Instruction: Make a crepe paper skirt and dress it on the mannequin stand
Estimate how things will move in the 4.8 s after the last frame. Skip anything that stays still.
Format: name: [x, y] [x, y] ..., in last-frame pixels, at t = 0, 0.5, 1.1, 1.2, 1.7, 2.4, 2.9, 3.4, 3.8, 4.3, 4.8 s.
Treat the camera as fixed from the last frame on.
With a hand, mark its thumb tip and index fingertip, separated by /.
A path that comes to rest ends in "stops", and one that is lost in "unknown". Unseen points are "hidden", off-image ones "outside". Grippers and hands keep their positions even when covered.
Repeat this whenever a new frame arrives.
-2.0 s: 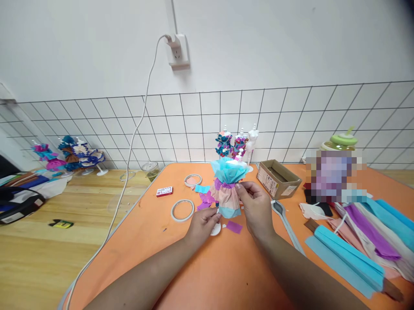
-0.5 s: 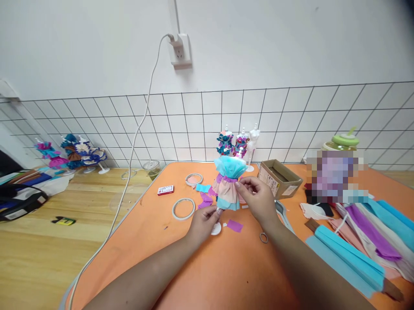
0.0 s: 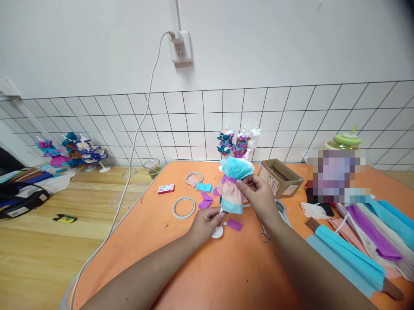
mannequin stand with blue and pink crepe dress: [232, 185] [221, 178] [220, 179] [212, 179] [228, 185] [244, 168] [236, 166] stops
long folded purple crepe strip: [207, 199] [207, 199] [207, 199] [207, 199] [207, 199] [207, 199] [210, 202] [216, 205] [217, 209] [212, 211] [222, 226]
small purple crepe scrap: [235, 225] [235, 225] [235, 225] [235, 225] [235, 225] [235, 225] [235, 225] [233, 223] [234, 224] [238, 212] [242, 202]
left hand: [225, 213]/[227, 219] [220, 206]/[221, 211] [219, 205]/[219, 207] [215, 203]/[215, 202] [217, 208]/[212, 209] [215, 214]/[215, 205] [211, 207]/[215, 199] [209, 212]/[211, 210] [204, 212]/[209, 211] [214, 220]/[208, 216] [228, 234]/[225, 233]
right hand: [238, 180]/[243, 186] [224, 196]/[237, 190] [223, 219]/[225, 216] [225, 216]/[225, 212] [215, 208]/[218, 214] [236, 180]/[238, 177] [234, 182]/[236, 185] [239, 216]/[234, 218] [239, 222]/[237, 226] [241, 212]/[237, 213] [231, 231]/[229, 209]

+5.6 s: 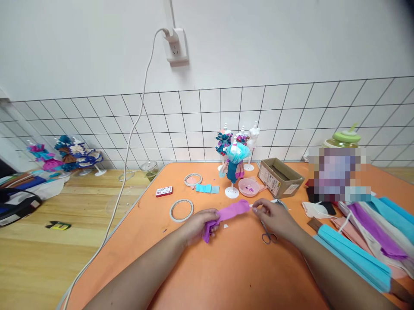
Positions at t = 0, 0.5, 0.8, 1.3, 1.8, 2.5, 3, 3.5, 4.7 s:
long folded purple crepe strip: [223, 215] [211, 217] [209, 218] [210, 215] [211, 223] [217, 217] [222, 229] [222, 232] [222, 238]
small metal scissors: [267, 235] [266, 231] [263, 218] [259, 215] [256, 224] [237, 241] [242, 241] [241, 242] [239, 248]
left hand: [220, 218]/[217, 221] [216, 207]/[216, 213] [214, 206]/[215, 210] [214, 204]/[214, 197] [217, 205]/[214, 208] [221, 208]/[219, 208] [232, 218]/[229, 205] [231, 223]/[228, 204] [232, 229]/[234, 220]
right hand: [255, 208]/[255, 210] [270, 234]/[271, 229] [267, 228]/[269, 230] [272, 225]/[269, 229] [270, 224]/[266, 226] [235, 241]/[234, 241] [236, 242]/[236, 249] [237, 238]/[237, 246] [246, 252]/[238, 253]

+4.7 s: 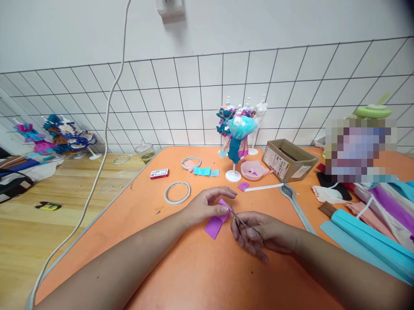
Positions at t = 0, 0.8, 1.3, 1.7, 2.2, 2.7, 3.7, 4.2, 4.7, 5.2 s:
long folded purple crepe strip: [218, 219] [218, 220] [218, 226] [218, 229] [217, 229] [218, 230] [220, 225] [221, 226] [220, 231] [220, 218]
small metal scissors: [241, 222] [242, 223] [243, 225] [243, 226] [242, 228] [242, 229] [244, 225] [244, 227] [240, 224] [241, 213]
left hand: [231, 210]/[234, 201] [233, 214]/[228, 217] [234, 221]/[230, 221] [235, 227]/[229, 226] [235, 227]/[230, 227] [236, 231]/[231, 229] [233, 215]/[233, 216] [234, 218]/[233, 219] [235, 224]/[236, 224] [224, 197]/[227, 190]
right hand: [248, 236]/[237, 236] [249, 239]/[243, 237] [249, 239]/[242, 242] [250, 240]/[244, 243] [248, 243]/[244, 244] [245, 242]/[243, 246] [249, 233]/[241, 239] [247, 239]/[241, 241] [244, 237]/[235, 240] [241, 223]/[239, 219]

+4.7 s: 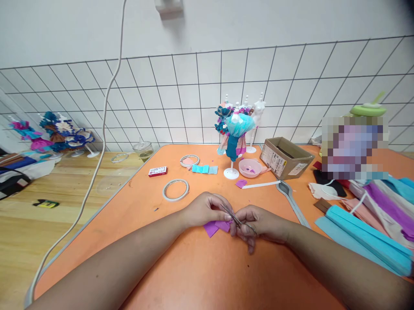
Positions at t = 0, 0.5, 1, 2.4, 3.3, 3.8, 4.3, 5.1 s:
long folded purple crepe strip: [217, 226] [217, 215] [212, 210] [189, 190] stops
small metal scissors: [236, 220] [238, 210] [229, 219] [247, 188] [241, 187] [243, 186] [251, 194] [260, 185]
white tape ring: [175, 189] [175, 189] [175, 189] [183, 190] [189, 192] stops
light blue crepe strip: [204, 170] [204, 170] [204, 170] [204, 170] [208, 168] [214, 164] [230, 201] [231, 197]
short purple crepe strip: hidden hidden hidden [231, 199] [232, 194] [236, 193] [241, 198] [241, 198]
left hand: [232, 219]/[232, 220] [221, 194]/[224, 187] [213, 190]/[213, 177] [182, 200]/[179, 199] [203, 173]/[202, 166] [213, 168]/[209, 167] [227, 202]/[223, 199] [221, 196]/[217, 200]
right hand: [240, 231]/[231, 235] [237, 218]/[236, 215] [233, 233]/[221, 211] [249, 196]/[247, 193] [240, 194]/[240, 194] [242, 194]/[240, 190] [238, 204]/[248, 198] [253, 194]/[259, 190]

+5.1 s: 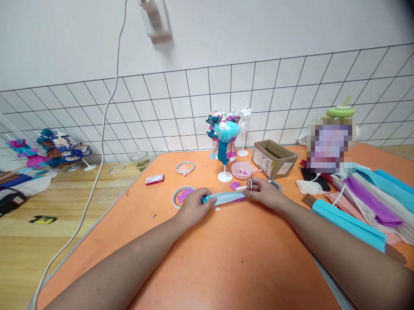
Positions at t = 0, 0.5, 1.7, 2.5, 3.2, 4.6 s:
small metal scissors: [250, 185] [247, 191] [242, 196] [240, 198] [231, 225] [232, 222]
light blue crepe strip: [223, 198] [225, 202] [222, 205] [223, 207] [215, 199] [215, 209]
left hand: [215, 198]/[212, 203] [215, 205]/[211, 207] [213, 204]/[216, 201] [220, 208]/[220, 208] [214, 193]/[214, 196] [218, 205]/[220, 196]
right hand: [244, 194]/[250, 190] [248, 203]/[248, 200] [241, 201]/[243, 200] [237, 204]/[240, 203] [226, 234]/[222, 245] [230, 231]/[219, 242]

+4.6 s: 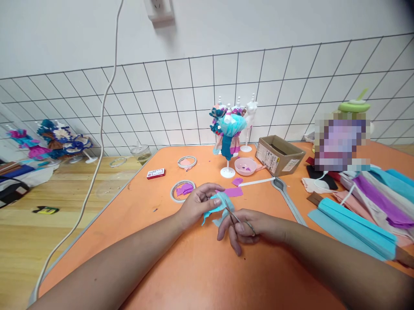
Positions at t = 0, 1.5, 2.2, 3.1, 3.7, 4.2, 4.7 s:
small metal scissors: [235, 220] [235, 223] [233, 225] [236, 229] [235, 226] [236, 230] [236, 232]
light blue crepe strip: [219, 205] [220, 210] [219, 210] [219, 215] [224, 218] [223, 231] [223, 233]
left hand: [221, 201]/[222, 192] [224, 206]/[227, 213] [226, 212]/[227, 214] [231, 229]/[233, 220] [228, 217]/[225, 218] [231, 228]/[228, 227] [232, 233]/[230, 231]
right hand: [234, 228]/[222, 239] [239, 247]/[221, 241] [237, 252]/[219, 245] [239, 252]/[227, 254] [239, 249]/[222, 249] [240, 257]/[227, 258] [237, 259]/[224, 260]

